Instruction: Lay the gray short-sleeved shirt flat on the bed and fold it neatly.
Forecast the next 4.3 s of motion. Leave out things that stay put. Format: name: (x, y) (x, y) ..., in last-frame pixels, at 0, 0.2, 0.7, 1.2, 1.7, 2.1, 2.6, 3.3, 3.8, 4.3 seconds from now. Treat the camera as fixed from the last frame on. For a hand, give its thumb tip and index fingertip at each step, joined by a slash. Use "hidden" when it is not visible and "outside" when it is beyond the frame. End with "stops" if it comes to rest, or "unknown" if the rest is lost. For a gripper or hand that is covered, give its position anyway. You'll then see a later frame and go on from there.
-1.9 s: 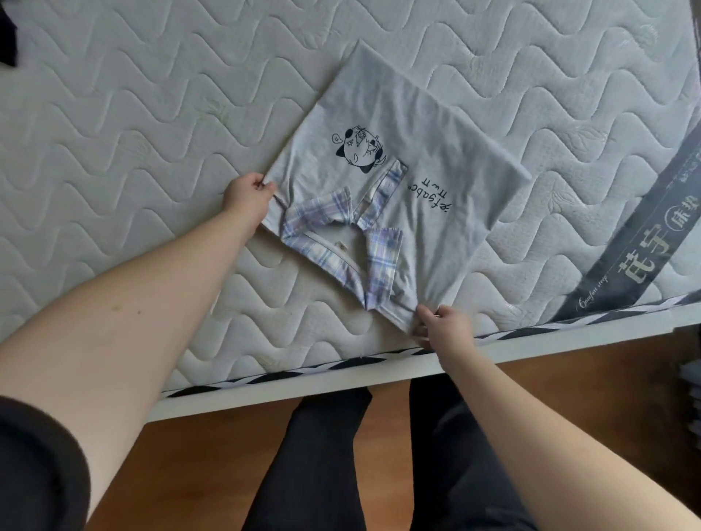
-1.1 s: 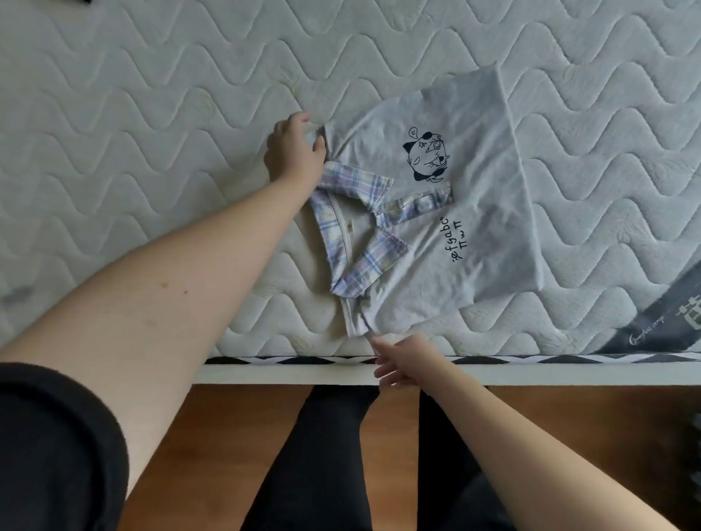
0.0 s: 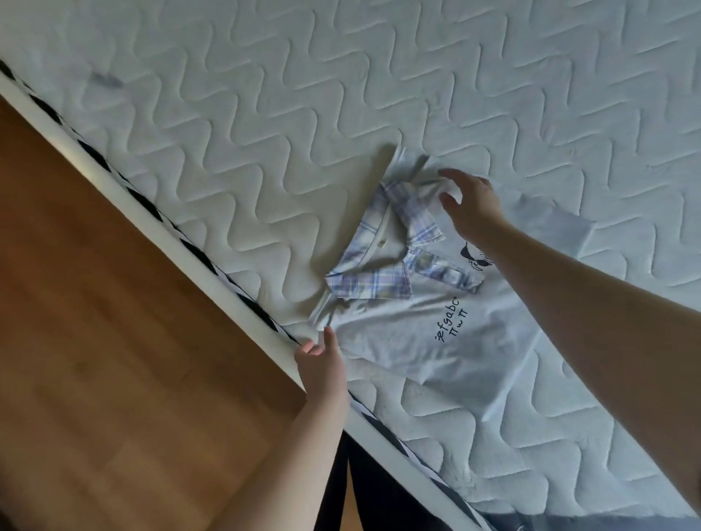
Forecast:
gray short-sleeved shirt with plaid collar: (451, 276) (453, 276) (451, 275) (450, 279) (430, 389) outside hidden outside outside outside
left hand: (326, 326)/(313, 342) (352, 331)/(347, 347) (362, 328)/(363, 321) (368, 315)/(381, 308) (329, 320)/(341, 294) unknown
right hand: (443, 194)/(441, 171) (445, 176)/(448, 155) (430, 184)/(448, 176) (478, 211)/(490, 219) (583, 382)/(569, 384) unknown

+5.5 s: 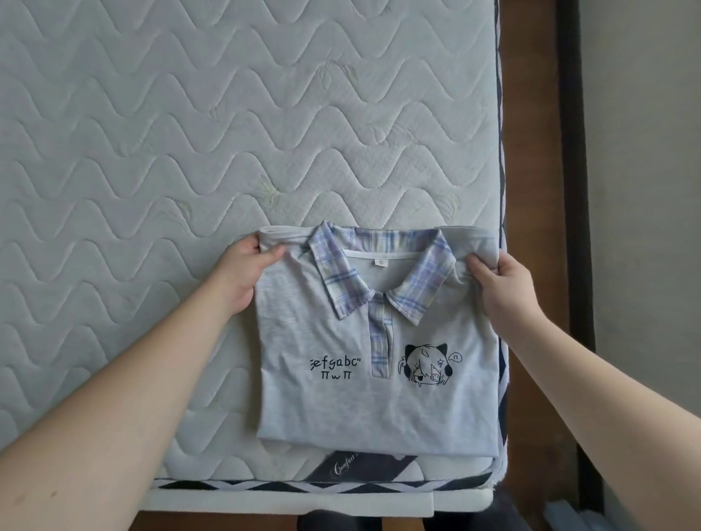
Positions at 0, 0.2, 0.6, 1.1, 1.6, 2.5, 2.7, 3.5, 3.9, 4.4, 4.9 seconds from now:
gray short-sleeved shirt with plaid collar: (380, 342) (374, 322) (374, 308) (371, 304) (373, 304) (370, 311) (369, 307) (372, 311) (372, 316) stops
left hand: (282, 252)/(286, 241) (271, 233)/(275, 222) (282, 198)/(279, 196) (282, 290)/(282, 296) (275, 375)/(270, 385) (260, 387)/(265, 395) (261, 393)/(255, 399) (320, 335)/(302, 300) (364, 297)/(353, 263) (396, 243)/(388, 245) (430, 224)/(414, 235)
right hand: (468, 257)/(465, 258) (462, 232)/(459, 231) (468, 200)/(467, 216) (452, 285)/(470, 303) (449, 383)/(461, 393) (484, 389)/(480, 401) (481, 391)/(486, 408) (434, 318)/(457, 282) (467, 251)/(472, 227) (470, 228)/(473, 230) (450, 232)/(461, 233)

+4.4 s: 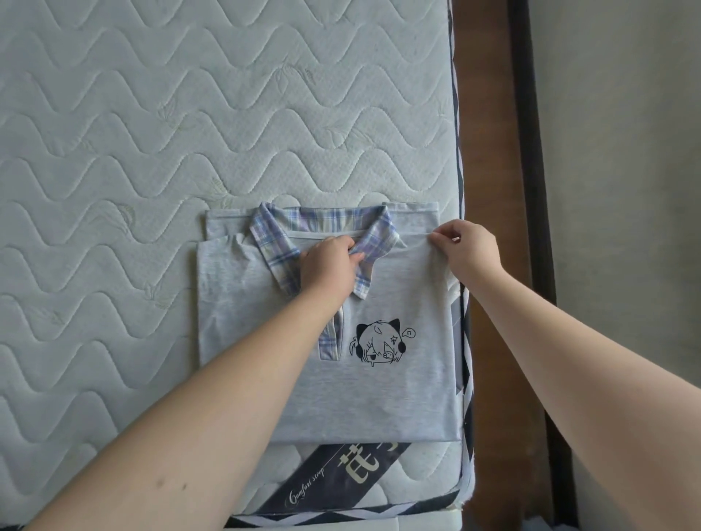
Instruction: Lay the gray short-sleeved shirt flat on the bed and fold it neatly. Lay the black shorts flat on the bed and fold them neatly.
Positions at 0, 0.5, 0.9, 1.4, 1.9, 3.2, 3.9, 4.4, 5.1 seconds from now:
gray short-sleeved shirt with plaid collar: (334, 326) (337, 329) (335, 328) (330, 291) stops
left hand: (357, 248)/(349, 251) (390, 228)/(374, 240) (381, 227)/(378, 213) (309, 353)/(297, 314) (256, 468)/(251, 417) unknown
right hand: (431, 233)/(434, 235) (411, 236)/(422, 238) (444, 231)/(440, 229) (365, 360)/(379, 320) (355, 459)/(366, 412) unknown

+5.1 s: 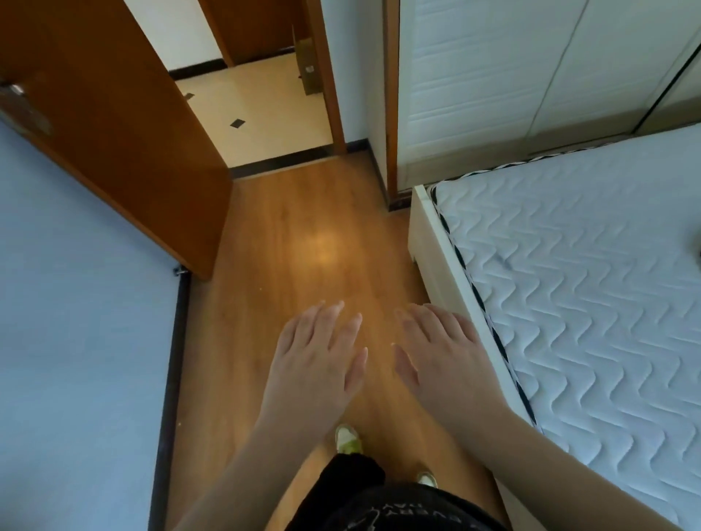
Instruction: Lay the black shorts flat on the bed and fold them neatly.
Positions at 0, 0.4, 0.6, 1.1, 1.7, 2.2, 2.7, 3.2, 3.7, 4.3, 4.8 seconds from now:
left hand: (359, 351)/(350, 322) (303, 233)/(297, 212) (286, 181)/(284, 167) (336, 89)/(339, 90) (387, 41)/(393, 38) (430, 5)/(446, 7) (508, 9)/(518, 13) outside outside outside outside
right hand: (400, 344)/(404, 321) (334, 233)/(341, 218) (314, 185)/(323, 176) (355, 120)/(362, 105) (400, 60)/(410, 56) (439, 27)/(453, 29) (507, 33)/(526, 30) (617, 11)/(643, 10) outside outside outside

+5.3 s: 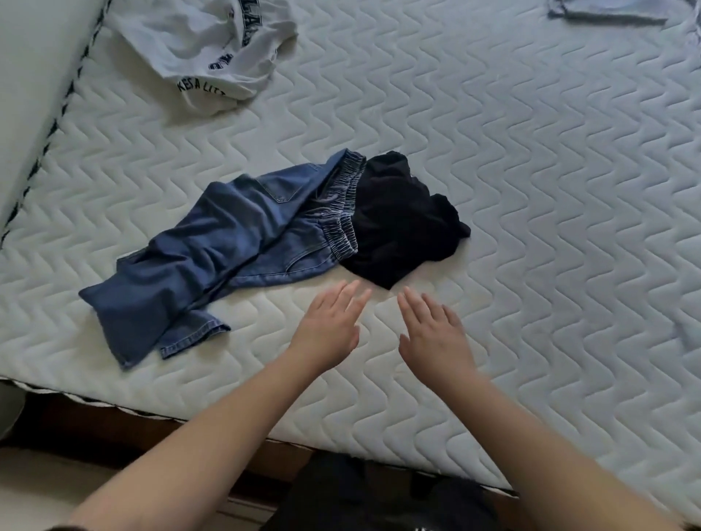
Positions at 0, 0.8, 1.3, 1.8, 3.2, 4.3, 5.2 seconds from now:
black drawstring shorts: (400, 221) (396, 218) (397, 220) (395, 220) (420, 354) (437, 367) (441, 306)
left hand: (359, 324)/(366, 284) (387, 272)/(384, 223) (394, 270)/(385, 233) (386, 266)/(387, 240) (400, 282)/(395, 286) (386, 332)/(389, 320) (347, 230)/(336, 216)
right hand: (400, 329)/(403, 288) (398, 254)/(412, 208) (397, 261)/(414, 213) (414, 251)/(413, 232) (413, 314)/(399, 303) (492, 329)/(497, 316) (626, 291)/(665, 282)

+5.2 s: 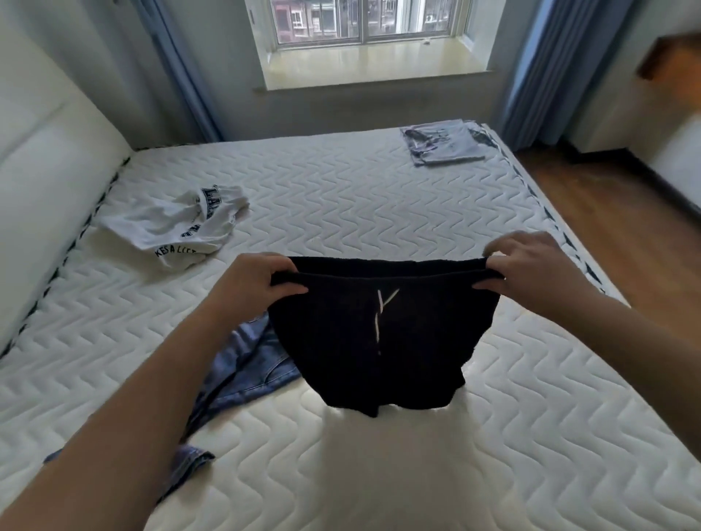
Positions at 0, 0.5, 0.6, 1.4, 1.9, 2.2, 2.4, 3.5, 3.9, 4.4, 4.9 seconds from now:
black drawstring shorts: (381, 332) (408, 255) (416, 246) (445, 243) (422, 234) (418, 241) (429, 253) (429, 257) (438, 274) (465, 286) (443, 286)
left hand: (303, 290)/(294, 282) (296, 157)/(280, 149) (295, 133)/(280, 122) (330, 97)/(324, 95) (290, 86)/(302, 95) (314, 98)/(329, 101) (355, 97)/(366, 100) (400, 112)/(399, 97) (399, 173)/(404, 129) (440, 219)/(438, 166) (455, 216)/(458, 198)
right hand: (481, 286)/(497, 275) (543, 172)/(566, 175) (558, 146)/(583, 145) (606, 123)/(608, 100) (593, 107)/(590, 91) (558, 94)/(537, 96) (518, 97)/(501, 89) (521, 107)/(519, 76) (488, 159)/(485, 130) (461, 194)/(462, 167) (484, 302)/(470, 306)

